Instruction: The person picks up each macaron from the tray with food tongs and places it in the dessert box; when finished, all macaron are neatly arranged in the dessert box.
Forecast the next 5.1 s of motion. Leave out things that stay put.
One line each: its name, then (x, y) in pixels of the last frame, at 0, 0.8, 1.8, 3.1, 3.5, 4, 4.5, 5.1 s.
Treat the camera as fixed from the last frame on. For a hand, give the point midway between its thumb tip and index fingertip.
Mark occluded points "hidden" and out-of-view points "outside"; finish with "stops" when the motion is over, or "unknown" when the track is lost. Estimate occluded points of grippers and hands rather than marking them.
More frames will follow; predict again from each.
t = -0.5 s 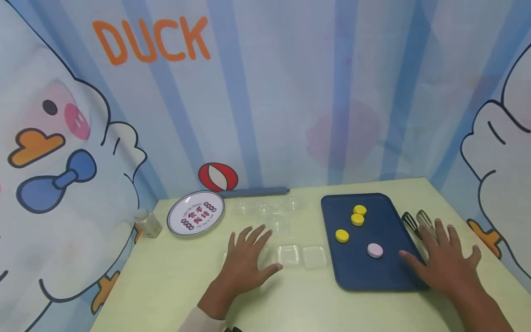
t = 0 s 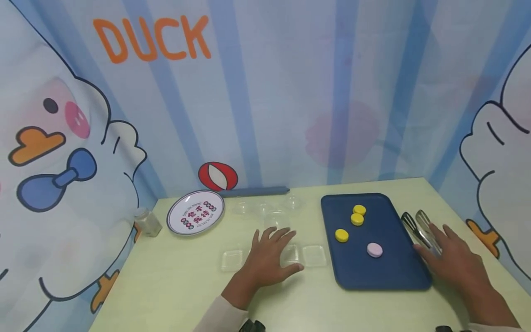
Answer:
metal food tongs: (436, 251) (438, 251) (437, 247) (401, 235) (397, 234) (394, 235) stops
left hand: (295, 241) (303, 243) (304, 243) stops
right hand: (411, 229) (418, 239) (422, 233) (390, 228) (383, 225) stops

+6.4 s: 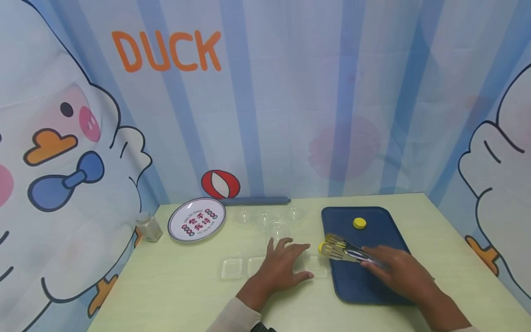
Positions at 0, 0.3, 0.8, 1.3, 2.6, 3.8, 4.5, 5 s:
metal food tongs: (363, 256) (358, 261) (351, 265) (350, 266) (365, 251) (386, 240) (387, 235) (386, 236)
yellow macaron: (324, 248) (319, 255) (316, 262) stops
left hand: (306, 252) (307, 252) (306, 251) (306, 252) (292, 251) (283, 251) stops
right hand: (355, 251) (350, 255) (342, 259) (339, 261) (354, 244) (373, 232) stops

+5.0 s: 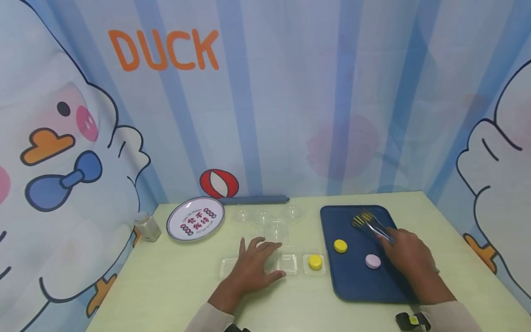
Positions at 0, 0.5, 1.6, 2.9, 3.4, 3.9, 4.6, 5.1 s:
metal food tongs: (385, 234) (385, 236) (362, 238) (322, 261) (319, 263) (315, 263) (320, 261) (340, 257)
yellow macaron: (359, 221) (359, 220) (333, 226) (289, 255) (286, 259) stops
left hand: (281, 250) (281, 250) (280, 250) (280, 250) (280, 249) (280, 249) (277, 249) (262, 250)
right hand: (374, 229) (374, 228) (350, 231) (313, 255) (309, 256) (307, 257) (312, 255) (330, 251)

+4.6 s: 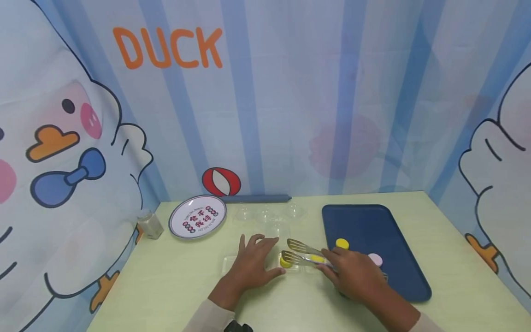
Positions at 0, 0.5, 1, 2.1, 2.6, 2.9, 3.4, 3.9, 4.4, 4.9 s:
metal food tongs: (322, 260) (342, 255) (362, 254) (373, 257) (373, 257) (373, 256) (371, 251) (360, 248) (339, 244) (317, 247)
yellow macaron: (342, 243) (342, 243) (342, 243) (342, 243) (342, 243) (342, 242) (341, 237) (329, 234) (309, 233) (288, 239)
left hand: (279, 247) (264, 248) (256, 250) (252, 250) stops
right hand: (314, 254) (332, 250) (351, 247) (362, 250) (362, 250) (362, 249) (360, 246) (347, 242) (328, 238) (309, 242)

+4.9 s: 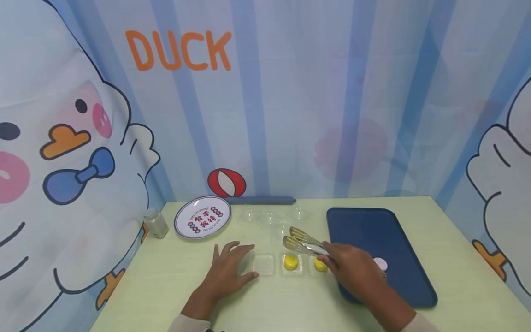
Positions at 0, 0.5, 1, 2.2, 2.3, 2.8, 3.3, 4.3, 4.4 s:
metal food tongs: (322, 250) (300, 257) (292, 260) (290, 262) (292, 261) (305, 258) (326, 257) (374, 256) (377, 257)
yellow macaron: (293, 241) (272, 250) (263, 256) (262, 263) stops
left hand: (256, 252) (256, 252) (256, 252) (256, 252) (254, 252) (243, 254) (241, 251) stops
right hand: (314, 244) (295, 250) (288, 256) (286, 258) (287, 257) (299, 251) (317, 251) (362, 249) (365, 250)

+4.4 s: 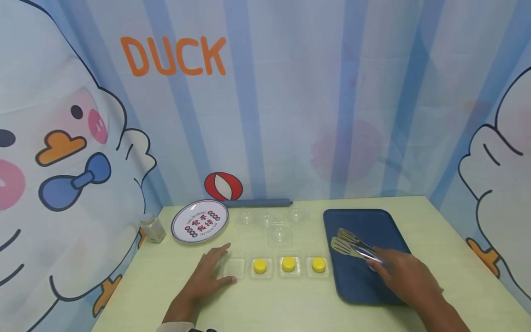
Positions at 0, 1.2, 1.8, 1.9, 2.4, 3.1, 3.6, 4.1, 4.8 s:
metal food tongs: (373, 257) (412, 267) (415, 270) (415, 270) (415, 270) (403, 265) (389, 251) (369, 240) (330, 240)
pink macaron: (373, 267) (373, 267) (377, 264) (378, 264) (377, 263) (368, 259) (355, 244) (334, 235) (297, 237)
right hand: (361, 250) (397, 258) (399, 261) (399, 262) (398, 262) (389, 258) (377, 246) (356, 236) (320, 236)

